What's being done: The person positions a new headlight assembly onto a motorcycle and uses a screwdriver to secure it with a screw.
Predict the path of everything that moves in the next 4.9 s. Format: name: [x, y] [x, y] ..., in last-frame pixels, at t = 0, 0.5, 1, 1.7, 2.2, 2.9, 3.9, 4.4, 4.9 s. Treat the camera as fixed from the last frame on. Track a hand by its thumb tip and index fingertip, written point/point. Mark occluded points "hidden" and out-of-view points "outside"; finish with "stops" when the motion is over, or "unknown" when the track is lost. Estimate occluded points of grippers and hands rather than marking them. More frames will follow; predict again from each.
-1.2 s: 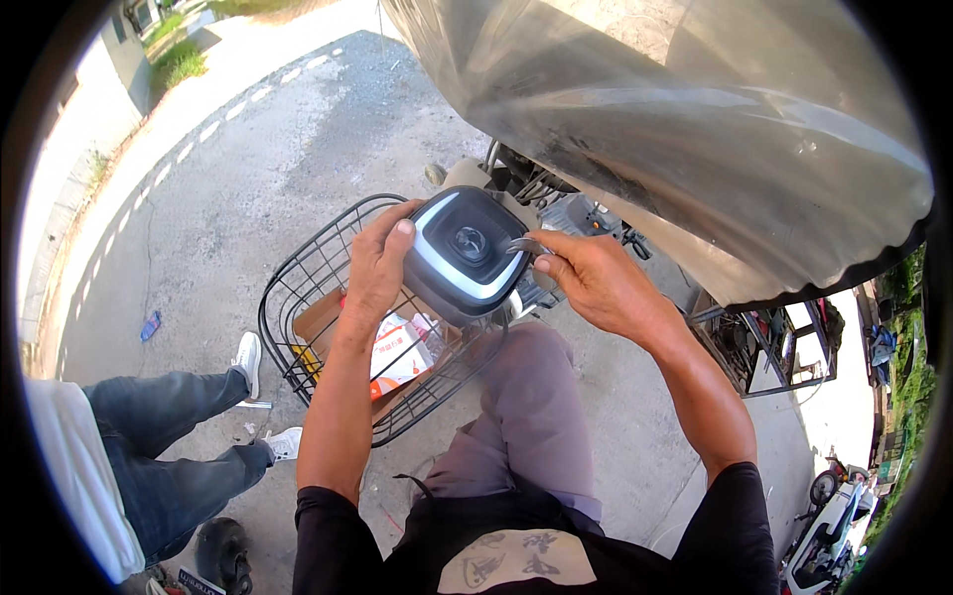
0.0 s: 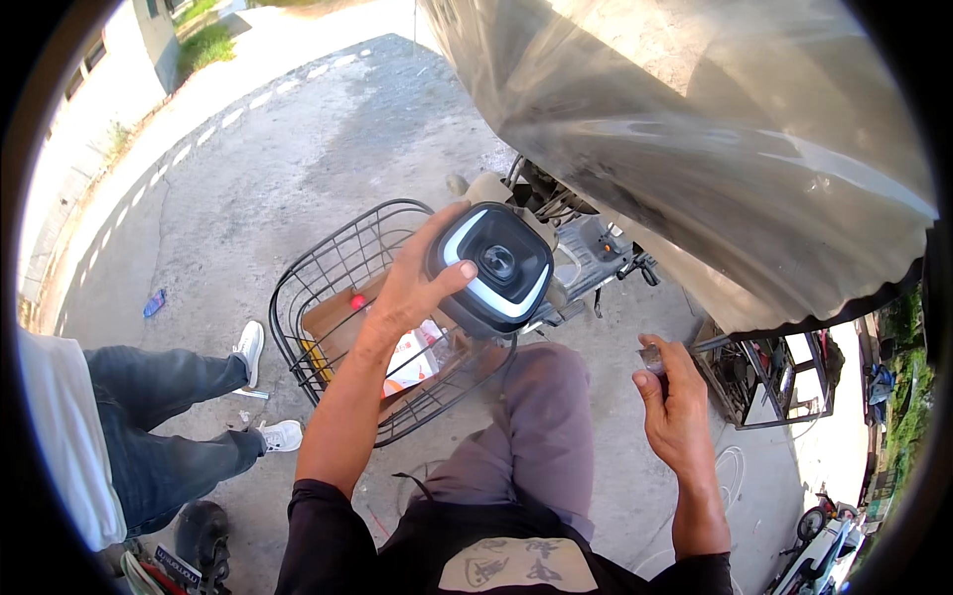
flat metal pry tool: [654, 364] [650, 276] [625, 192] [596, 156] [625, 268] [557, 268] [566, 318] [625, 334] [631, 349]
left hand: [478, 269]/[466, 209] [496, 281]/[480, 211] [500, 279]/[482, 206] [496, 277]/[480, 210] [492, 279]/[477, 212] [457, 262]/[475, 209] [464, 273]/[464, 209] [487, 290]/[476, 211] [499, 290]/[475, 215]
right hand: [637, 373]/[645, 339] [566, 262]/[561, 250] [543, 227]/[550, 227] [534, 223]/[543, 227] [538, 250]/[529, 231] [539, 285]/[547, 263] [559, 331]/[562, 324] [556, 339]/[556, 335] [551, 338]/[553, 330]

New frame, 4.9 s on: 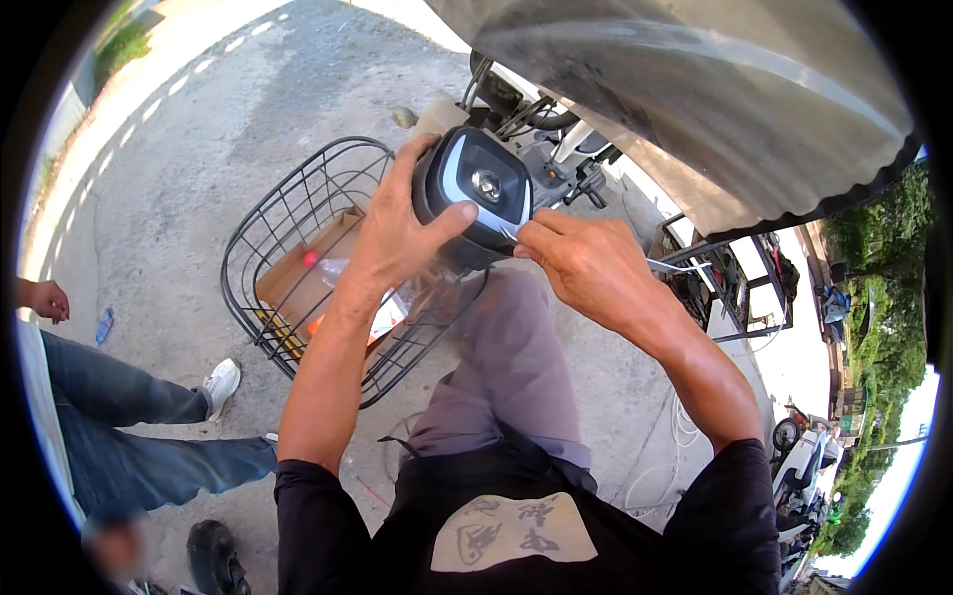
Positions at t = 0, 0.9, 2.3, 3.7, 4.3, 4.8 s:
black square headlight with white trim: [475, 195] [481, 200] [474, 200] [425, 187] [416, 192] [435, 179]
flat metal pry tool: [614, 256] [629, 250] [618, 253] [557, 312] [548, 316] [548, 313]
left hand: [469, 213]/[431, 141] [476, 216]/[433, 146] [469, 216]/[426, 150] [369, 147]/[381, 148] [351, 147]/[379, 146] [360, 145]/[379, 143]
right hand: [531, 255]/[531, 246] [544, 267]/[540, 259] [545, 265]/[542, 258] [496, 295]/[501, 268] [478, 308]/[481, 282] [478, 305]/[481, 283]

